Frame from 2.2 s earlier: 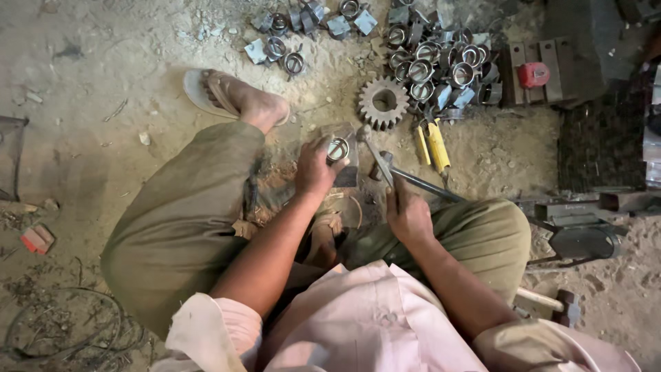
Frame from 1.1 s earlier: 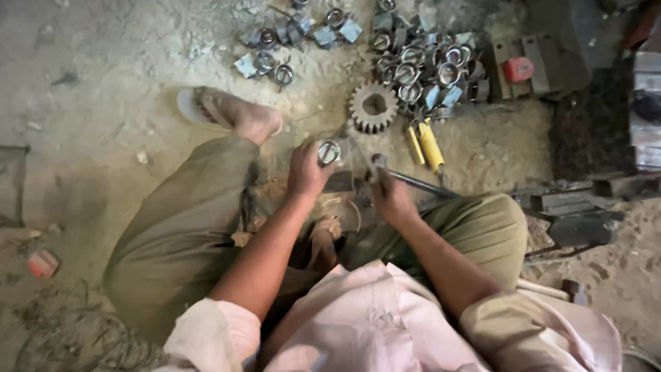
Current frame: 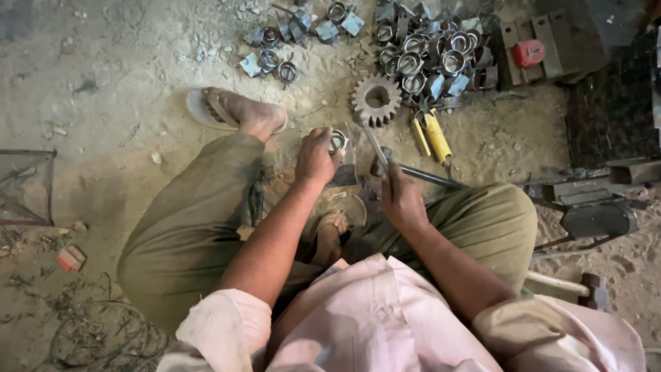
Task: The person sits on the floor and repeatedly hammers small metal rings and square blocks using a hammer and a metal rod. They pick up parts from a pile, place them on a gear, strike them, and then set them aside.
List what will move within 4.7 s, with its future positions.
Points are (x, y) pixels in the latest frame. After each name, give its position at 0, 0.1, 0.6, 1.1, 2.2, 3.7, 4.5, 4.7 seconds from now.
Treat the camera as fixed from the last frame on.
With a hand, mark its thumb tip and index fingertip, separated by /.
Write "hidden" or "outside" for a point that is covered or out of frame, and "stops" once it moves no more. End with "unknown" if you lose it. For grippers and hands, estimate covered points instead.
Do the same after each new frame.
small hammer with thin metal handle: (374, 145) (369, 148) (368, 158) (385, 150) (368, 161) (340, 169) (336, 150) (336, 150)
metal ring on square plate with pin: (337, 141) (335, 143) (335, 142) (336, 143) (334, 139) (305, 153) (337, 178) (357, 185)
left hand: (340, 153)/(330, 130) (337, 152)/(330, 130) (339, 152)/(329, 127) (346, 159)/(326, 131) (337, 153)/(326, 133) (310, 176)/(301, 134) (333, 197)/(336, 160) (338, 203)/(338, 158)
right hand: (386, 180)/(390, 162) (381, 187)/(384, 167) (384, 189)/(382, 174) (393, 181)/(395, 167) (384, 193)/(387, 181) (368, 197)/(366, 174) (346, 190)/(355, 188) (367, 187)/(366, 180)

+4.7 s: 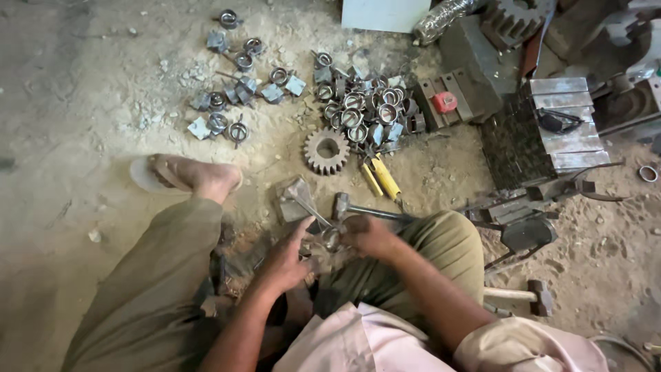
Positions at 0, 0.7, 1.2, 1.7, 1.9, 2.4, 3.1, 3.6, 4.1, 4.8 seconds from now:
small hammer with thin metal handle: (312, 211) (312, 211) (301, 202) (291, 198) (290, 196) (313, 204) (362, 208) (351, 212) (355, 214) (341, 221)
metal ring on square plate with pin: (238, 132) (238, 132) (238, 132) (234, 134) (233, 139) (261, 160) (287, 198) (288, 201) (288, 206) (287, 207)
left hand: (318, 260)/(310, 216) (321, 258)/(317, 231) (249, 177)/(241, 166) (232, 141)/(229, 126) (231, 140)/(229, 130) (267, 166)/(263, 148) (299, 207)/(281, 184) (301, 211)/(286, 189) (296, 220)/(281, 183) (299, 216)/(287, 192)
right hand: (341, 238)/(338, 231) (343, 211)/(345, 214) (323, 235)/(328, 224) (326, 242)/(331, 244) (325, 246)/(329, 240) (332, 238)/(333, 231) (348, 230)/(352, 219) (345, 236)/(350, 227) (347, 234)/(352, 229) (336, 241)/(339, 235)

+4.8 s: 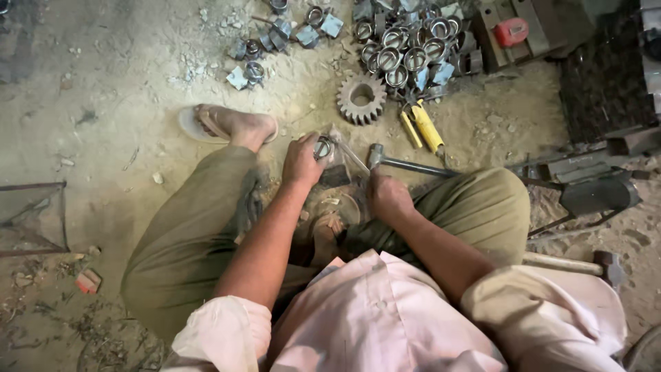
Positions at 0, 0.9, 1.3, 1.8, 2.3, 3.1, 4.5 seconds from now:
small hammer with thin metal handle: (353, 156) (370, 147) (358, 150) (358, 148) (362, 138) (354, 147) (347, 168)
metal ring on square plate with pin: (321, 149) (324, 144) (325, 142) (323, 142) (318, 141) (319, 144) (281, 149)
left hand: (330, 156)/(319, 132) (323, 157)/(314, 131) (326, 156)/(316, 137) (329, 155)/(316, 137) (324, 150)/(313, 133) (331, 152)/(314, 136) (284, 168)/(287, 127)
right hand: (368, 183)/(372, 178) (382, 173)/(386, 166) (371, 177)/(374, 169) (372, 176)/(376, 168) (374, 170)/(379, 162) (369, 181)/(375, 163) (355, 182)/(363, 169)

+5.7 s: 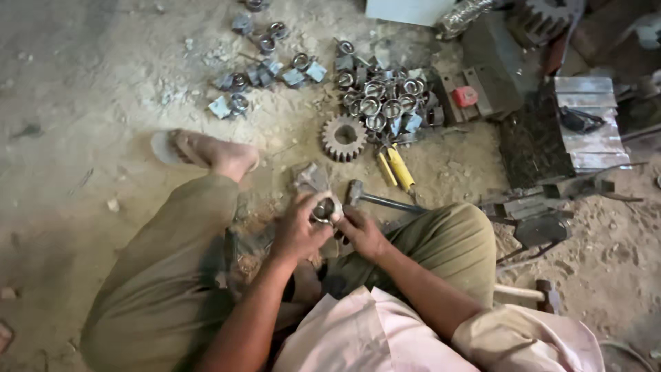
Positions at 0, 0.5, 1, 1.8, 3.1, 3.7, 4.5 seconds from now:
small hammer with thin metal handle: (328, 202) (341, 206) (321, 193) (316, 203) (310, 189) stops
metal ring on square plate with pin: (324, 209) (392, 129) hidden hidden hidden hidden hidden
metal ring on square plate with pin: (239, 103) (239, 103) (239, 103) (228, 106) (279, 146) stops
metal ring on square plate with pin: (266, 71) (266, 71) (266, 71) (266, 71) (256, 77) (268, 99) (259, 124)
grey square metal plate part: (293, 77) (293, 77) (293, 77) (293, 77) (293, 77) (293, 77) (275, 90)
metal ring on square plate with pin: (302, 62) (302, 62) (302, 62) (302, 62) (302, 62) (302, 62) (284, 72)
grey square metal plate part: (316, 71) (316, 71) (316, 71) (316, 71) (316, 71) (316, 71) (304, 83)
left hand: (328, 223)/(325, 192) (339, 234)/(331, 196) (297, 184)/(288, 169) (229, 122)/(233, 119) (266, 84)/(262, 71) (271, 110)/(272, 112) (312, 96)/(297, 74)
right hand: (335, 218)/(332, 221) (407, 137)/(387, 145) (338, 212)/(345, 200) (336, 236)/(340, 223) (309, 125)/(313, 110) stops

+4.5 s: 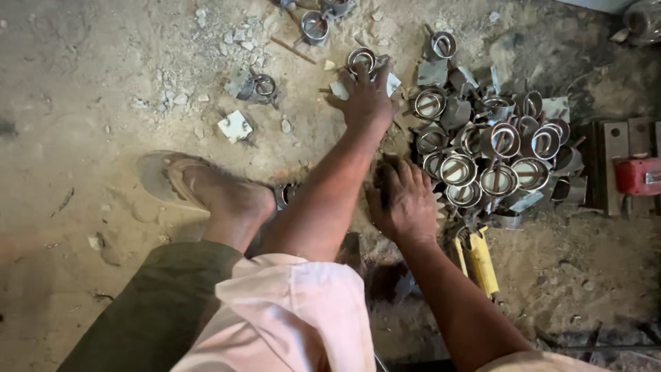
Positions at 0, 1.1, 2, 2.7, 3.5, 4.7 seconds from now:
pale square metal plate part: (234, 127) (234, 127) hidden (258, 130) hidden hidden
metal ring on square plate with pin: (262, 87) (262, 87) (259, 100) (294, 156) (294, 156) hidden
grey square metal plate part: (342, 91) (346, 159) (319, 173) stops
metal ring on square plate with pin: (362, 62) (337, 140) (329, 159) stops
grey square metal plate part: (389, 84) (353, 161) (348, 185) stops
metal ring on square plate with pin: (314, 27) (314, 27) (314, 27) (314, 27) (321, 26) (314, 132)
left hand: (398, 105)/(382, 62) (343, 181)/(336, 150) (271, 115)/(260, 87) (264, 147)/(254, 125) (302, 24)/(296, 20) (339, 34)/(339, 9)

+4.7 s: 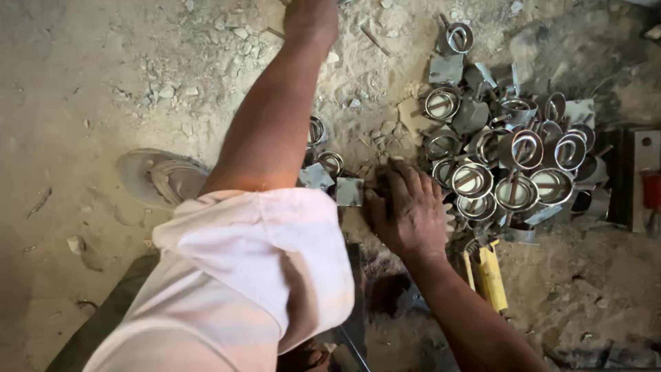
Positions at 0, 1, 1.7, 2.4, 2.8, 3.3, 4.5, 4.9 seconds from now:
left hand: (339, 26)/outside (287, 197)/(294, 159) (305, 88)/(296, 41) (208, 176)/(197, 181) (217, 181)/(198, 193) (216, 182)/(204, 190) (209, 189)/(195, 196) (223, 190)/(206, 185)
right hand: (373, 193)/(389, 164) (368, 200)/(386, 177) (366, 187)/(379, 170) (384, 206)/(404, 180) (386, 205)/(406, 177) (376, 203)/(388, 192) (377, 209)/(391, 190) (372, 210)/(383, 202)

